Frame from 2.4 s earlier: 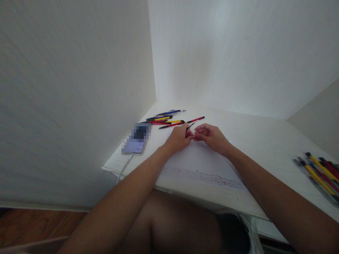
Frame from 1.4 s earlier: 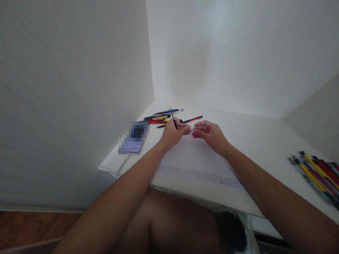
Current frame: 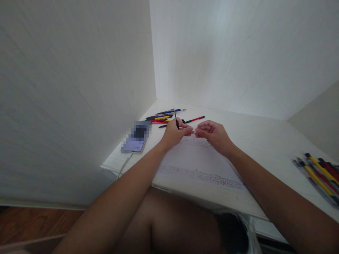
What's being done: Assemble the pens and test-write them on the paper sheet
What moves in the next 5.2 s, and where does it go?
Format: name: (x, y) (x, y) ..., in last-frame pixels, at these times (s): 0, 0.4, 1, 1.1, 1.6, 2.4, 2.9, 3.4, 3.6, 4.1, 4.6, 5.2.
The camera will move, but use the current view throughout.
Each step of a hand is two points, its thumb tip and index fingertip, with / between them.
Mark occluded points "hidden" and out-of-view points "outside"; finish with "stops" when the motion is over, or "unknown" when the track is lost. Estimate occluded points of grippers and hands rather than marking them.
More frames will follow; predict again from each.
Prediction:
white pen barrel: hidden hidden (230, 143) (230, 143) (230, 143) (230, 143) (230, 136) (217, 131) (223, 130) (224, 133) (208, 132) (192, 125)
black pen grip with ink refill: (177, 123) (179, 125) (188, 127) (188, 128) (193, 125) (226, 133) (206, 131) (199, 132) (203, 133) (203, 132) (193, 131) (181, 127)
left hand: (194, 129)/(181, 125) (194, 130)/(182, 127) (193, 130)/(187, 132) (193, 130)/(188, 132) (196, 133)/(193, 132) (216, 140)/(221, 139) (221, 142)/(209, 139) (220, 135)/(217, 136) (221, 133)/(211, 136) (226, 141)/(206, 137) (214, 138)/(197, 135) (201, 128)/(186, 129)
right hand: (196, 131)/(199, 128) (195, 133)/(198, 130) (193, 133)/(194, 131) (194, 133)/(193, 131) (204, 126)/(203, 122) (227, 122)/(227, 116) (224, 124)/(224, 119) (223, 124)/(222, 120) (222, 124)/(222, 120) (221, 123)/(223, 119) (217, 124)/(221, 121) (201, 136)/(200, 134)

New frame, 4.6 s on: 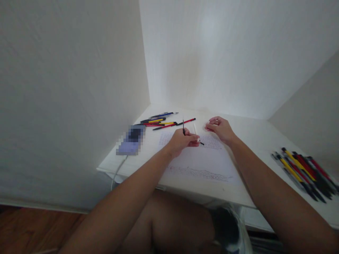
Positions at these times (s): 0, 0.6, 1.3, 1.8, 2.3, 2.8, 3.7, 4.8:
white pen barrel: (196, 132) (182, 127) (181, 127) (190, 128) (192, 130) (194, 125) (196, 129) (192, 131)
black pen grip with ink refill: (184, 131) (173, 129) (174, 129) (179, 136) (183, 137) (178, 127) (186, 129) (181, 126)
left hand: (202, 137)/(187, 135) (190, 129)/(178, 130) (192, 130)/(178, 132) (191, 127)/(190, 126) (195, 126)/(196, 124) (192, 121)/(190, 128) (185, 129)/(184, 133) (178, 120)/(176, 125)
right hand: (206, 125)/(210, 122) (191, 137)/(191, 135) (191, 133)/(192, 133) (191, 128)/(191, 125) (194, 132)/(189, 128) (191, 128)/(188, 126) (196, 127)/(192, 126) (189, 133)/(189, 132)

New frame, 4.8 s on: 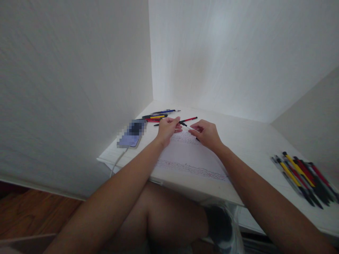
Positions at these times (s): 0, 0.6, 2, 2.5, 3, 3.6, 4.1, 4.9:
white pen barrel: (193, 129) (192, 130) (189, 130) (190, 135) (192, 134) (187, 128) (189, 129) (182, 125)
black pen grip with ink refill: (183, 123) (183, 124) (184, 123) (184, 122) (184, 121) (180, 120) (180, 120) (171, 114)
left hand: (180, 117)/(178, 122) (180, 118)/(179, 122) (183, 117)/(182, 116) (184, 116)/(182, 115) (183, 114)/(185, 116) (177, 114)/(179, 116) (177, 112)/(179, 116) (179, 117)/(179, 120)
right hand: (190, 130)/(190, 129) (190, 131)/(190, 132) (185, 130)/(187, 131) (186, 127)/(186, 133) (187, 126)/(188, 133) (186, 127)/(187, 131) (189, 126)/(188, 134) (198, 137)/(198, 136)

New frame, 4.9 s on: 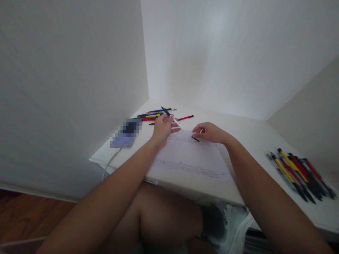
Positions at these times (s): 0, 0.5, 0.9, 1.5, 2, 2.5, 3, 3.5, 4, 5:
white pen barrel: (177, 123) (178, 127) (180, 125) (183, 128) (185, 129) (186, 126) (197, 125) (214, 120) (202, 149) (201, 160)
black pen grip with ink refill: (166, 111) (172, 112) (176, 111) (180, 113) (187, 116) (188, 112) (192, 119) (196, 125) (180, 157) (179, 165)
black pen clicker cap: (195, 138) (192, 136) (188, 134) (185, 137) (184, 138) (184, 136) (200, 131) (225, 116) (217, 144) (217, 157)
left hand: (174, 114)/(174, 118) (178, 118)/(177, 119) (183, 123)/(179, 119) (184, 126)/(181, 122) (186, 129)/(185, 125) (186, 127)/(187, 123) (177, 134)/(180, 130) (172, 157)/(178, 136) unknown
right hand: (194, 135)/(194, 134) (193, 138)/(194, 140) (189, 135)/(188, 136) (185, 139)/(187, 136) (185, 139)/(187, 132) (186, 136)/(186, 121) (190, 123)/(190, 122) (197, 119)/(196, 123) (179, 149)/(181, 155) (180, 163)/(180, 168)

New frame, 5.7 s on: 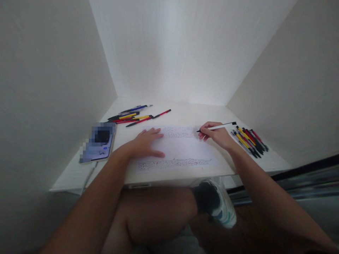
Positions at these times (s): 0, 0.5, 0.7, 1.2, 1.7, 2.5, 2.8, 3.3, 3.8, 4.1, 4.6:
white pen barrel: (219, 126) (222, 129) (221, 130) (222, 133) (220, 132) (220, 133) (220, 132) stops
black pen grip with ink refill: (201, 131) (206, 131) (204, 134) (205, 137) stops
right hand: (199, 129)/(201, 131) (205, 130)/(207, 132) (204, 132)/(205, 134) (205, 135)/(206, 139) stops

